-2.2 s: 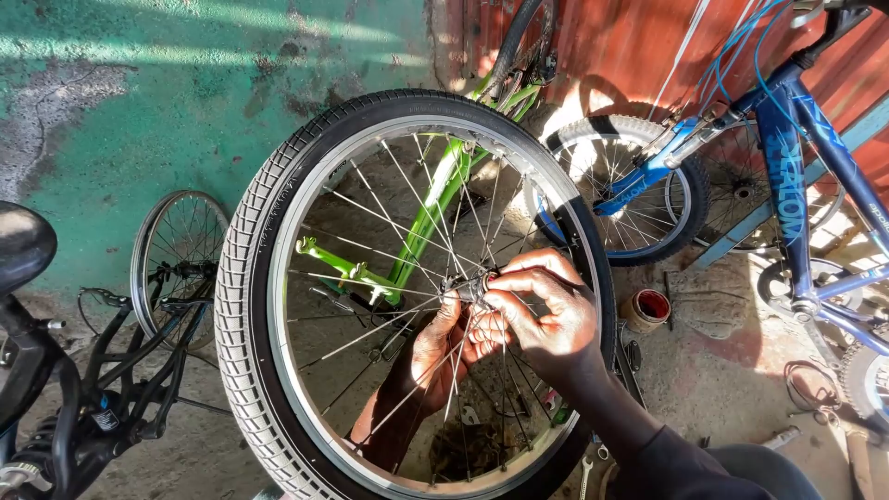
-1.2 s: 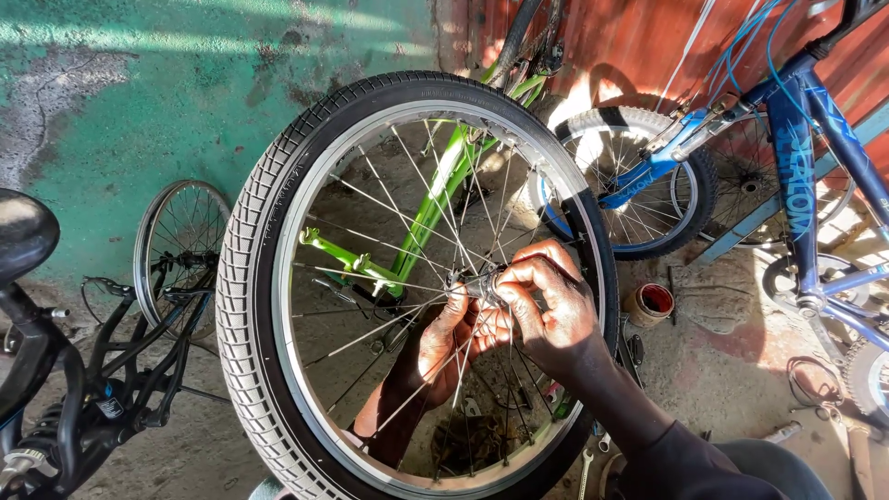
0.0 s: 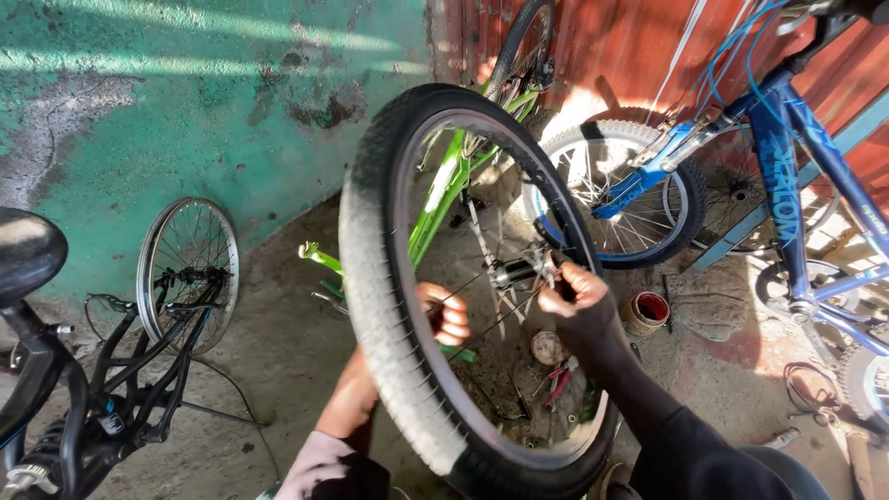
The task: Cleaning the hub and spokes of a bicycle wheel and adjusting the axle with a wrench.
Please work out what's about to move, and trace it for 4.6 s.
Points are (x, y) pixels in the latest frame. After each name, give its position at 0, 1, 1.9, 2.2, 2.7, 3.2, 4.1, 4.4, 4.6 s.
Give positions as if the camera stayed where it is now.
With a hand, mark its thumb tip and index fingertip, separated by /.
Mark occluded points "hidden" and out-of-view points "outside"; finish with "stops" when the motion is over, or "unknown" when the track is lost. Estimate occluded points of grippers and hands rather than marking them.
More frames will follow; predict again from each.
spoked bicycle wheel with black tire: (479, 292) (500, 278) (488, 294) (487, 284) (483, 274) (486, 282) (483, 279) (500, 282) (498, 288)
large silver open-ended wrench: (580, 429) (580, 429) (580, 429) (580, 429) (580, 429) (580, 429) (580, 429) (603, 424) (609, 422)
left hand: (403, 295)/(423, 300) (502, 306)/(500, 275) (490, 304)/(490, 314) (492, 302)/(490, 313) (500, 307)/(492, 316) (497, 308)/(491, 310) (492, 312)/(488, 312) (502, 315)/(494, 308) (504, 312)/(492, 304)
right hand: (538, 290)/(542, 297) (530, 299)/(526, 320) (515, 298)/(518, 337) (511, 298)/(511, 339) (507, 302)/(514, 338) (506, 305)/(510, 337) (504, 314)/(508, 335) (513, 319)/(518, 329) (515, 324)/(519, 312)

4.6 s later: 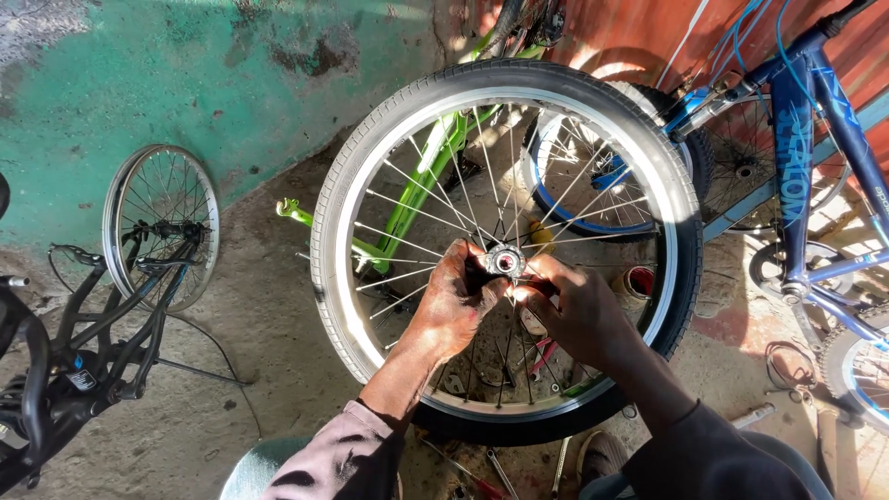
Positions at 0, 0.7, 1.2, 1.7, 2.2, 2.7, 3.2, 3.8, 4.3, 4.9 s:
spoked bicycle wheel with black tire: (506, 253) (423, 228) (413, 246) (424, 278) (439, 265) (443, 276) (442, 279) (446, 281) (451, 282) (467, 280)
large silver open-ended wrench: (602, 400) (605, 397) (606, 392) (626, 353) (672, 215) (526, 300) (552, 296) (555, 294) (569, 290) (535, 307)
left hand: (509, 279)/(497, 269) (479, 281)/(468, 273) (471, 287)/(465, 276) (442, 269)/(441, 269) (455, 269)/(448, 256) (455, 297)/(453, 279) (451, 302)/(454, 283) (453, 302)/(456, 282) (458, 300)/(451, 283) (469, 307)/(454, 288)
right hand: (521, 293)/(525, 280) (581, 423)/(585, 427) (591, 407)/(610, 408) (617, 378)/(617, 376) (653, 300)/(627, 277) (565, 352)/(564, 350) (569, 345)/(566, 337) (573, 345)/(570, 337) (585, 344)/(573, 333) (571, 352)/(571, 343)

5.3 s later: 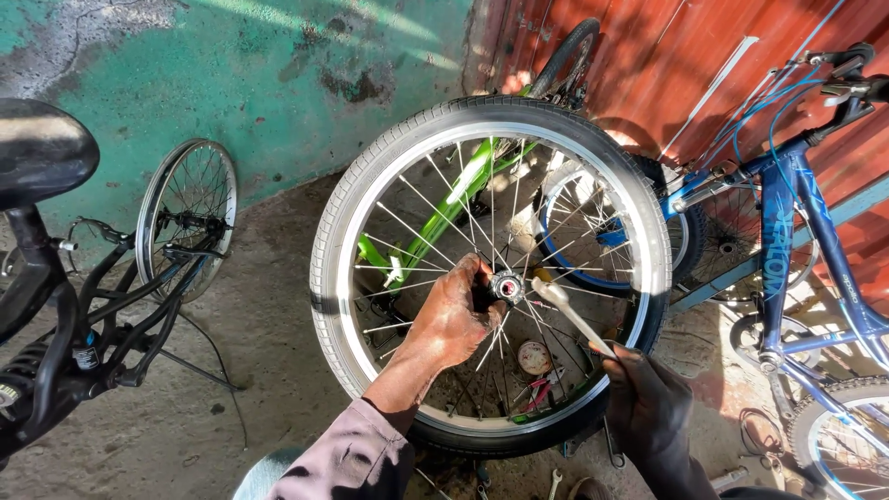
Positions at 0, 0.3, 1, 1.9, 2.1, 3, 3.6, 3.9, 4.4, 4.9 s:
large silver open-ended wrench: (578, 321) (575, 320) (569, 327) (599, 309) (593, 315) (538, 332) stops
left hand: (494, 313)/(492, 292) (490, 314)/(493, 294) (493, 315)/(494, 298) (493, 314)/(493, 296) (494, 312)/(491, 288) (495, 299)/(497, 296) (487, 284)/(495, 294) (514, 310)/(504, 293) stops
right hand: (605, 361)/(608, 350) (606, 358)/(608, 349) (599, 360)/(601, 344) (623, 354)/(610, 346) (617, 357)/(603, 351) (571, 383)/(563, 360) (568, 390)/(551, 366) (572, 386)/(552, 366) stops

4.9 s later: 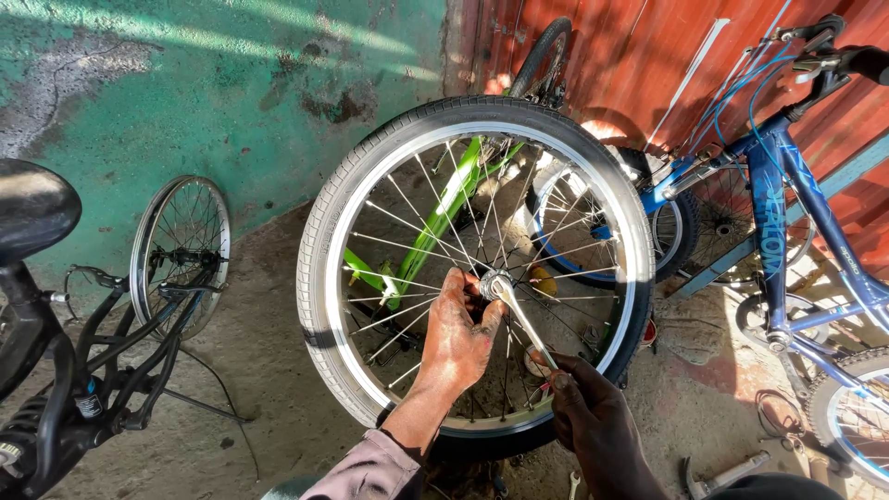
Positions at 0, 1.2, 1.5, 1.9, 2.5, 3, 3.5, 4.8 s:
spoked bicycle wheel with black tire: (475, 276) (475, 275) (489, 280) (499, 298) (527, 289) (647, 307) (528, 351) (418, 340)
large silver open-ended wrench: (528, 328) (531, 324) (527, 318) (556, 314) (831, 259) hidden hidden (509, 408)
left hand: (499, 309)/(486, 293) (502, 309)/(490, 293) (507, 305)/(491, 296) (499, 308)/(485, 292) (507, 313)/(482, 297) (566, 316)/(540, 307) (557, 337)/(519, 302) (496, 356)/(477, 359)
right hand: (560, 375)/(538, 357) (560, 373)/(540, 354) (556, 368)/(535, 350) (585, 363)/(554, 357) (802, 277)/(773, 287) (574, 317)/(563, 311) (533, 365)/(528, 360) (511, 426)/(502, 433)

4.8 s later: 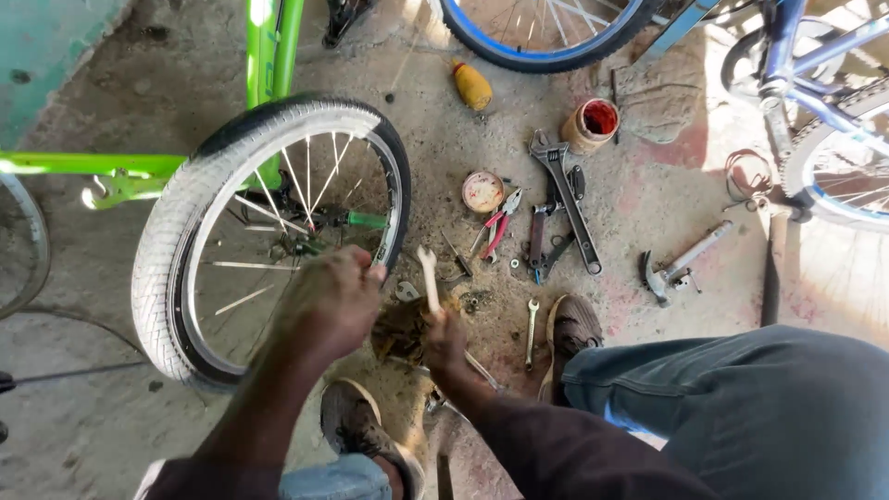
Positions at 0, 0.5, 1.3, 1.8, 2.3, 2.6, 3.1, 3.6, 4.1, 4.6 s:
spoked bicycle wheel with black tire: (272, 243) (272, 243) (272, 243) (272, 243) (272, 243) (272, 243) (302, 263) (429, 235) (317, 190) (285, 200)
large silver open-ended wrench: (432, 289) (370, 205) (339, 203) (258, 199) (265, 213) (292, 212) (113, 340) (298, 208) (319, 304) (317, 308)
small metal bearing ring: hidden hidden hidden (313, 274) (337, 242) (333, 251) hidden hidden hidden hidden
left hand: (375, 263)/(357, 266) (367, 223)/(366, 242) (350, 227)/(340, 226) (298, 217)/(312, 229) (267, 202)/(311, 234) (300, 228)/(314, 234) (193, 271)/(169, 247) (342, 278)/(319, 240) (312, 196)/(339, 192) (339, 251)/(361, 270)
right hand: (436, 311)/(429, 316) (451, 294)/(456, 294) (403, 251)/(410, 257) (334, 283)/(341, 272) (356, 276)/(368, 247) (366, 247)/(356, 241) (397, 256)/(394, 262) (425, 232)/(408, 231) (399, 207)/(381, 222) (387, 214)/(400, 231)

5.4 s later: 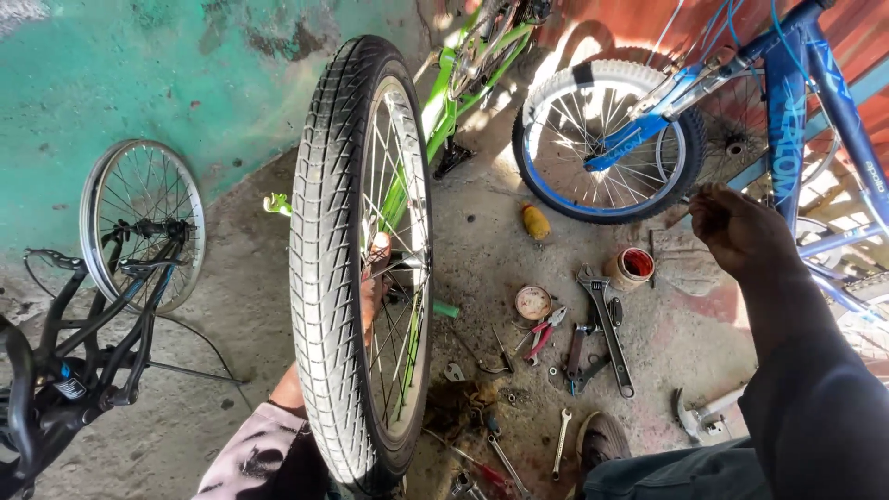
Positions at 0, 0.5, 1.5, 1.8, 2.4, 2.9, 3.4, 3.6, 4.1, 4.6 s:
spoked bicycle wheel with black tire: (363, 267) (352, 264) (357, 294) (364, 295) (368, 290) (377, 292) (420, 293) (427, 295) (574, 219) (514, 295)
large silver open-ended wrench: hidden hidden (422, 352) (428, 358) (431, 359) (430, 352) (427, 336) (426, 332) (304, 261) (458, 287)
small metal bearing ring: hidden hidden (460, 293) (461, 292) (469, 295) (470, 296) (493, 280) (490, 277) (568, 222) (499, 282)
left hand: (401, 286)/(410, 304) (411, 257)/(421, 280) (401, 264)/(439, 299) (406, 268)/(438, 309) (419, 268)/(436, 315) (423, 262)/(439, 304) (469, 263)/(470, 304) (428, 241)/(437, 276) (329, 231)/(353, 248) (454, 296)/(451, 274)
right hand: (715, 190)/(706, 192) (604, 219)/(604, 218) (464, 305)/(465, 295) (465, 305)/(465, 298) (475, 310)/(480, 300) (497, 282)/(486, 307) (543, 241)/(516, 287) (540, 239)/(518, 289) (603, 195)/(566, 248) (521, 257)/(522, 307)

